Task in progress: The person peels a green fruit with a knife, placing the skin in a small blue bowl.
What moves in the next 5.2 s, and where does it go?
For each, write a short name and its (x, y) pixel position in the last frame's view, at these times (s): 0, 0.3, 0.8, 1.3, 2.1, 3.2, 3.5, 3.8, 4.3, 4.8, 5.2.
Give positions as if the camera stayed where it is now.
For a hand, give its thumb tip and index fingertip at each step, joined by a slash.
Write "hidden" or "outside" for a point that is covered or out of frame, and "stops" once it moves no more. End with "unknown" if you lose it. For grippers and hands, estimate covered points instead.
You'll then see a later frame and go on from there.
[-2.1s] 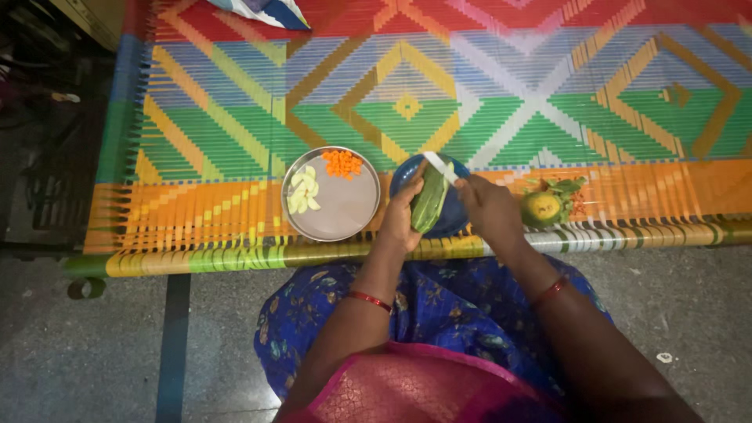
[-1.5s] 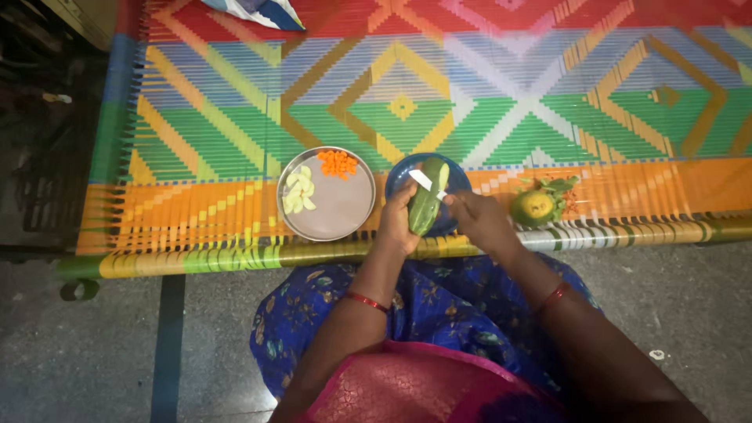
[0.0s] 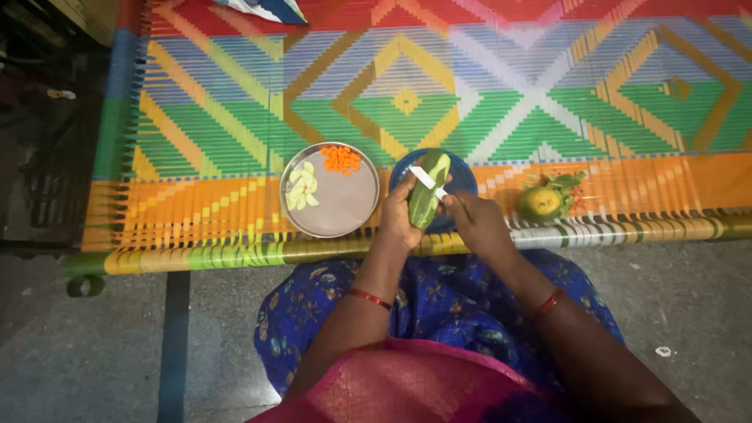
small knife with blue handle: (439, 193) (420, 220) (450, 177) (445, 189) (439, 198) (440, 198) (440, 202) (435, 212) (434, 213) (433, 216) (441, 210)
left hand: (411, 172)/(428, 158) (404, 173)/(415, 157) (418, 176)/(426, 156) (418, 178)/(425, 156) (409, 176)/(420, 159) (412, 175)/(417, 156) (413, 176)/(417, 156) (400, 179)/(403, 159) (397, 174)/(411, 159) (398, 176)/(409, 160) (403, 170)/(422, 154)
right hand: (448, 199)/(447, 208) (430, 226)/(436, 235) (457, 183)/(463, 194) (452, 196)/(457, 206) (447, 205)/(452, 214) (446, 206)/(456, 217) (448, 209)/(454, 217) (443, 219)/(446, 229) (444, 222)/(448, 230) (442, 223)/(451, 230) (449, 218)/(453, 234)

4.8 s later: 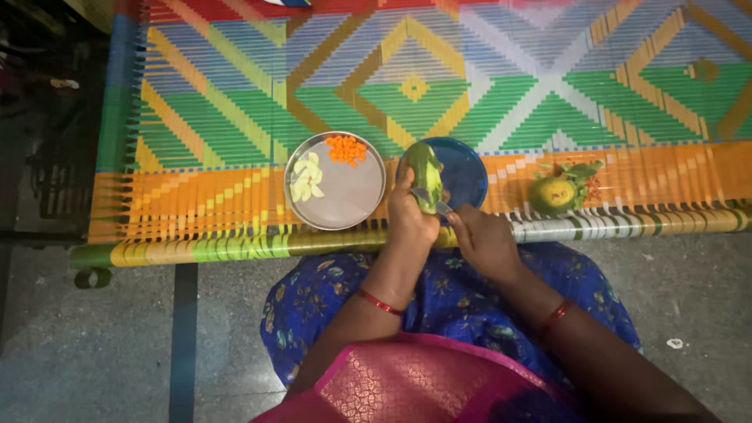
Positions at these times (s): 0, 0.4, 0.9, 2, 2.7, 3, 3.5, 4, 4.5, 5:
green fruit piece: (425, 177) (431, 174) (441, 176) (441, 175) (434, 183) (430, 182) (431, 180) (429, 182) (447, 180) (434, 178)
small knife with blue handle: (442, 208) (450, 203) (456, 187) (459, 189) (447, 207) (435, 225) (445, 201) (438, 221) (460, 193) (438, 223)
left hand: (405, 167)/(416, 149) (410, 160)/(430, 143) (421, 164)/(448, 153) (424, 168)/(449, 155) (417, 173)/(441, 166) (415, 173)/(438, 167) (410, 171)/(422, 161) (408, 174)/(436, 169) (425, 168)/(461, 161) (412, 170)/(442, 159)
right hand: (451, 216)/(460, 223) (458, 211)/(462, 227) (464, 196)/(465, 206) (466, 196)/(468, 209) (456, 215)/(456, 226) (444, 232)/(453, 242) (453, 211)/(460, 217) (445, 228)/(451, 237) (468, 202)/(463, 214) (446, 229)/(439, 219)

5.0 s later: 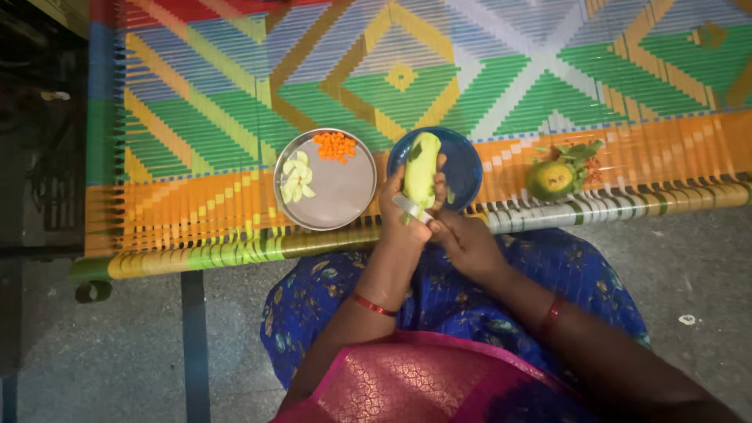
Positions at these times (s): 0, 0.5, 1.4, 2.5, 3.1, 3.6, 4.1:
green fruit piece: (422, 170) (426, 171) (420, 166) (407, 165) (407, 164) (404, 161) (426, 168)
small knife with blue handle: (425, 217) (437, 200) (432, 178) (427, 187) (466, 177) (469, 173) (462, 154)
left hand: (398, 163)/(428, 150) (403, 163)/(434, 152) (399, 161)/(426, 144) (405, 166)/(387, 147) (404, 157)/(384, 142) (400, 157)/(382, 143) (413, 159)/(413, 135)
right hand: (433, 223)/(426, 213) (444, 207)/(447, 213) (429, 205)/(438, 189) (419, 205)/(424, 178) (449, 197)/(455, 193) (454, 191)/(459, 187) (437, 169)/(447, 155)

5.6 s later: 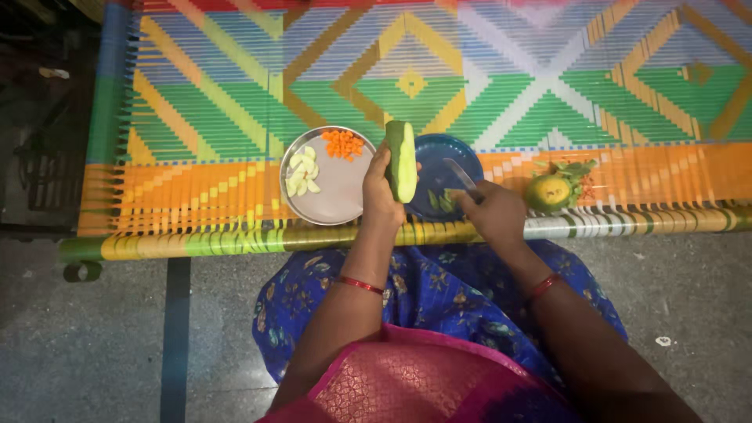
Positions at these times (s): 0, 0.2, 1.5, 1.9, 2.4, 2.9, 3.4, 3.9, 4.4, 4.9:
green fruit piece: (402, 161) (406, 162) (431, 187) (431, 184) (429, 187) (430, 188) (429, 188) (430, 187) (430, 192) (429, 185)
small knife with blue handle: (470, 186) (480, 182) (472, 162) (466, 159) (465, 161) (464, 160) (463, 160) (460, 164) (462, 167) (469, 156)
left hand: (385, 152)/(394, 136) (388, 152)/(401, 136) (424, 156)/(444, 156) (422, 155)/(441, 146) (421, 157)/(442, 143) (422, 157)/(440, 141) (423, 159)/(439, 141) (424, 158)/(437, 138) (425, 162)/(437, 148) (414, 156)/(439, 156)
right hand: (456, 194)/(469, 200) (473, 186)/(482, 176) (485, 172)/(475, 161) (474, 167)/(466, 173) (471, 170)/(465, 175) (474, 170)/(465, 179) (472, 171)/(463, 181) (467, 174)/(460, 189) (472, 179)/(473, 194) (481, 167)/(487, 173)

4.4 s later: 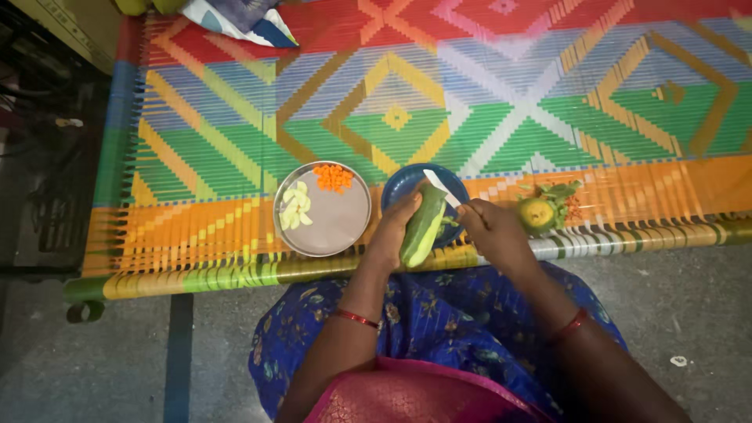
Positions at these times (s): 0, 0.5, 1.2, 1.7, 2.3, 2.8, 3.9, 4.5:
small knife with blue handle: (452, 200) (458, 189) (453, 191) (451, 187) (452, 193) (440, 202) (429, 220) (448, 192)
right hand: (462, 211)/(465, 226) (470, 199)/(477, 205) (460, 197)/(469, 204) (461, 195)/(475, 204) (461, 198)/(468, 205) (452, 212)/(456, 212) (440, 231)/(445, 225) (457, 196)/(471, 208)

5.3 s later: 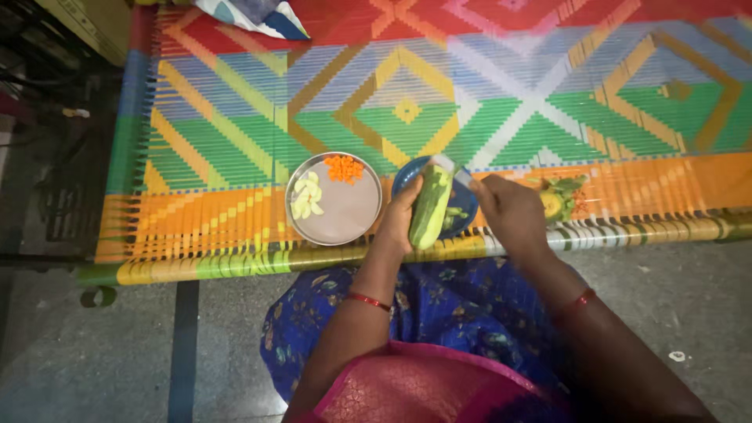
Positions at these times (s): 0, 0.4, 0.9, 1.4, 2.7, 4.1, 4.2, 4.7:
green fruit piece: (431, 206) (434, 207) (431, 210) (429, 207) (434, 213) (418, 206) (407, 199) (400, 196)
small knife with blue handle: (463, 176) (461, 177) (456, 192) (449, 204) (454, 199) (469, 199) (465, 196) (470, 192)
left hand: (417, 175)/(438, 167) (418, 178)/(439, 171) (420, 178)/(433, 162) (415, 176)/(426, 160) (423, 184)/(434, 167) (415, 179)/(423, 169) (399, 168)/(409, 160) (391, 167)/(399, 156)
right hand: (473, 184)/(488, 198) (470, 183)/(482, 196) (465, 198)/(475, 215) (459, 212)/(470, 220) (462, 204)/(473, 214) (465, 208)/(471, 192) (469, 212)/(470, 195) (483, 220)/(463, 190)

